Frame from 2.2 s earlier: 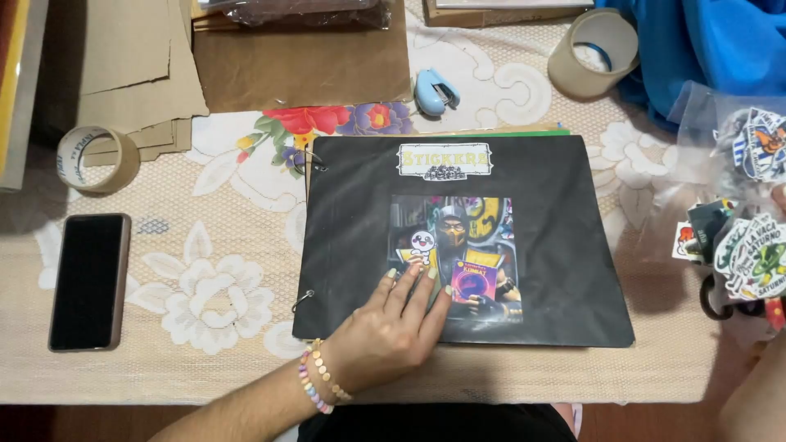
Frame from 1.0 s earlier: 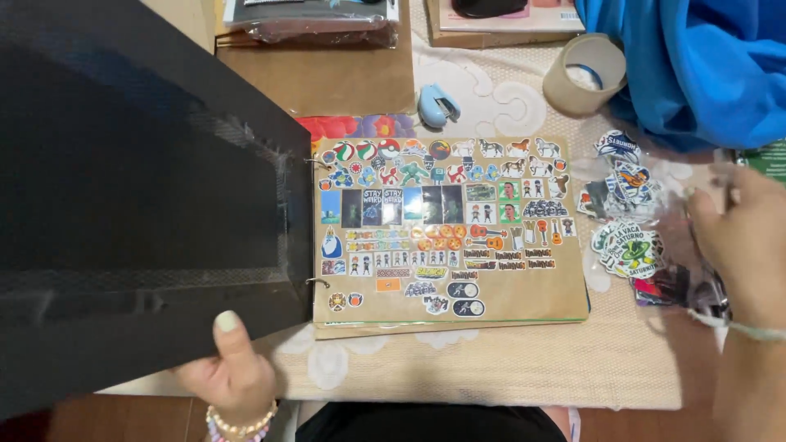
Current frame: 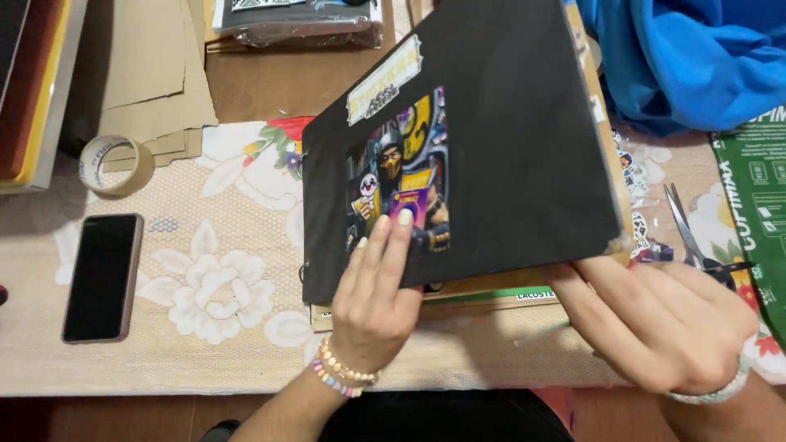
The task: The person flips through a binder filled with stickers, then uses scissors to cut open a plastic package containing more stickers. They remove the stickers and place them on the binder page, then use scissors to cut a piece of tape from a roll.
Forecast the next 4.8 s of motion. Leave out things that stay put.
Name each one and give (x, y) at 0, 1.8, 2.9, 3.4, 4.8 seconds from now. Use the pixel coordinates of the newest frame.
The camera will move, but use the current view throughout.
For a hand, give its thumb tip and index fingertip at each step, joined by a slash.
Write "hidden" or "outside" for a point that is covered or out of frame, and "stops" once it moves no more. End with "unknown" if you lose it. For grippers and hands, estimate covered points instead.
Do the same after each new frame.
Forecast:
black ring binder sticker album: (461, 184) (321, 288) (326, 249) (329, 249) (364, 253)
small black-handled scissors: hidden (551, 308) (562, 338) (591, 343) (595, 315)
left hand: (411, 269)/(399, 294) (155, 440)/(137, 441) (176, 336)/(101, 373) (158, 343)/(74, 371) (488, 319)/(458, 277)
right hand: (576, 290)/(572, 284) (575, 311)/(541, 275) (569, 342)/(554, 302) (613, 329)/(580, 304) (608, 283)/(592, 266)

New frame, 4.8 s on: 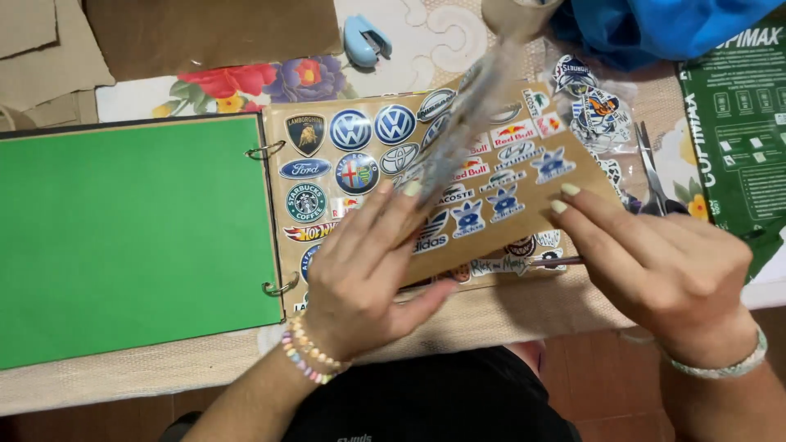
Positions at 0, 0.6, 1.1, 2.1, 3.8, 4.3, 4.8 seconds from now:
black ring binder sticker album: (301, 215) (325, 190) (290, 210) (306, 201) (284, 221) (280, 216) (277, 212)
small black-handled scissors: (559, 262) (541, 276) (564, 269) (543, 279) (681, 69) (516, 122) (418, 167)
left hand: (447, 276)/(412, 233) (192, 233)/(212, 288) (418, 252)/(432, 233) (272, 205)/(275, 227) (16, 412)/outside (43, 344)/(43, 343) (306, 288)/(280, 280)
right hand: (572, 226)/(556, 208) (578, 282)/(537, 250) (594, 260)/(567, 251) (579, 271)/(531, 241) (621, 55)/(627, 25) (480, 115)/(480, 93) (409, 175)/(413, 169)

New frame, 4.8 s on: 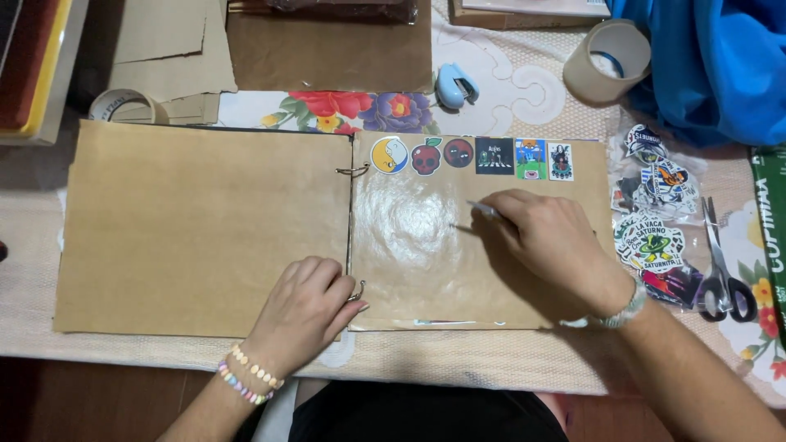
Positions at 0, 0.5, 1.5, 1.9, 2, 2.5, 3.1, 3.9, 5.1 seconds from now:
black ring binder sticker album: (350, 231) (348, 234) (184, 187) (421, 157) (441, 199) (434, 236) (442, 237) (453, 231) (450, 234)
small black-handled scissors: (489, 211) (421, 132) (362, 66) (334, 35) (326, 27) (381, 113) (639, 225) (618, 258) (746, 235)
left hand: (364, 306)/(341, 293) (363, 291)/(340, 302) (205, 435)/(189, 396) (381, 325)/(386, 332) (403, 332)/(415, 320) (431, 363)/(402, 370) (428, 307)/(469, 330) (562, 156)/(514, 141) (553, 160)/(508, 145)
right hand: (480, 218)/(482, 212) (423, 136)/(412, 131) (344, 4)/(352, 35) (340, 62)/(352, 72) (358, 69)/(370, 76) (380, 118)/(393, 130) (584, 190)/(601, 220) (578, 212)/(590, 228) (684, 236)/(702, 242)

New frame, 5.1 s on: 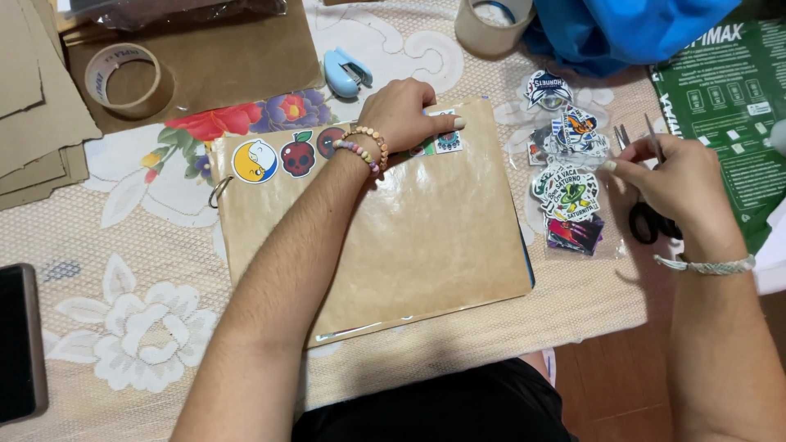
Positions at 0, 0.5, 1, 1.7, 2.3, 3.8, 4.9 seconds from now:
clear sticker package with green cow sticker: (571, 166) (580, 158) (548, 94) (296, 201) (297, 188) (270, 203) (283, 183)
small black-handled scissors: (657, 153) (656, 140) (654, 119) (464, 193) (450, 203) (430, 180) (427, 184)
left hand: (463, 122)/(413, 118) (462, 122)/(415, 123) (455, 37)/(482, 96) (354, 176)/(365, 170) (333, 153)/(351, 147) (343, 185)/(353, 163) (328, 156)/(289, 117)
right hand: (603, 168)/(620, 169) (626, 146)/(637, 143) (613, 74)/(614, 80) (410, 180)/(406, 152) (402, 205)/(397, 171) (428, 208)/(416, 115) (449, 217)/(442, 183)

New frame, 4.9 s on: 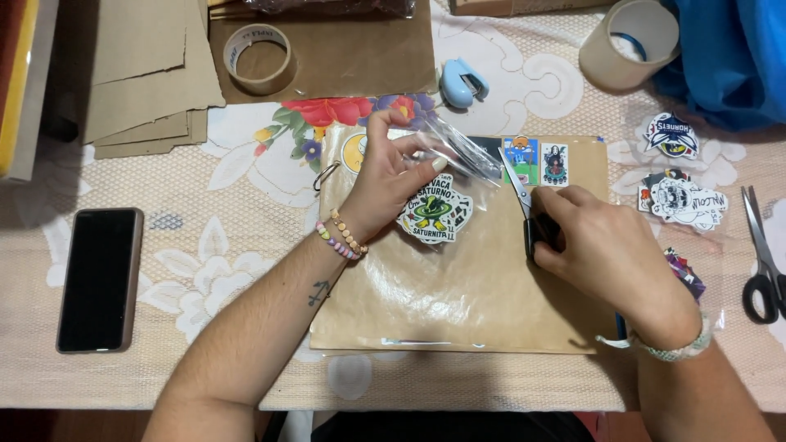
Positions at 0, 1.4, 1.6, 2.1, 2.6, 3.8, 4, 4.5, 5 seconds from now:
clear sticker package with green cow sticker: (445, 184) (454, 211) stops
small black-handled scissors: (528, 209) (540, 262) (539, 260) (530, 264) (532, 267) (536, 270) (537, 271) (538, 281) (584, 111)
left hand: (443, 163)/(411, 118) (460, 214)/(463, 181) (460, 221)/(466, 185) (459, 223)/(468, 183) (458, 227)/(471, 182) (460, 230)/(468, 190) (463, 230)/(469, 191) (457, 225)/(464, 185) (457, 222)/(462, 184)
right hand: (546, 247)/(545, 211) (548, 312)/(539, 297) (548, 303)/(531, 294) (539, 308)/(528, 294) (539, 314)/(530, 303) (535, 321)/(522, 302) (537, 322)/(525, 305) (543, 345)/(522, 312) (620, 151)/(594, 125)

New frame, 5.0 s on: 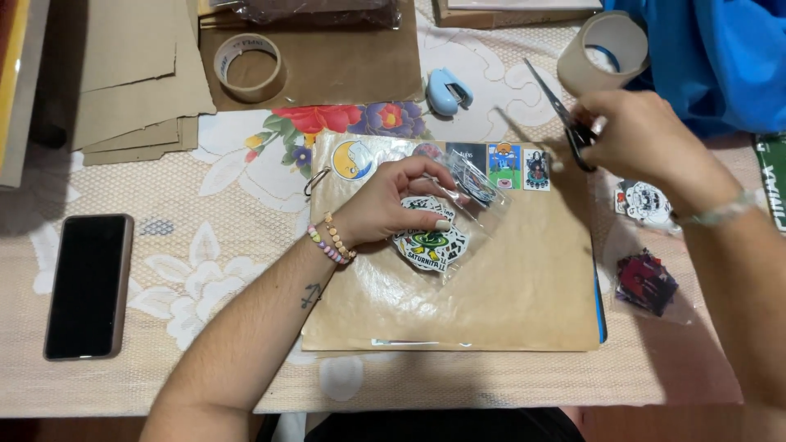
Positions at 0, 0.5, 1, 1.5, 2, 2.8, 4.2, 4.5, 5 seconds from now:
small black-handled scissors: (565, 119) (502, 79) stops
scissors with red and black handles: hidden hidden hidden hidden (599, 328) (527, 300) (510, 77) (519, 83) (519, 83)
large black-handled scissors: (727, 262) (727, 262) (727, 262) (727, 262) (727, 262) (727, 262) (727, 262) (727, 262) (739, 278)
left hand: (446, 226)/(450, 189) (444, 225)/(450, 190) (449, 229)/(458, 171) (448, 220)/(464, 196) (447, 225)/(460, 196) (447, 233)/(464, 204) (445, 215)/(455, 182) (446, 213)/(456, 184) (450, 220)/(462, 188)
right hand: (599, 157)/(574, 132) (535, 65)/(507, 57) (369, 4)/outside unknown

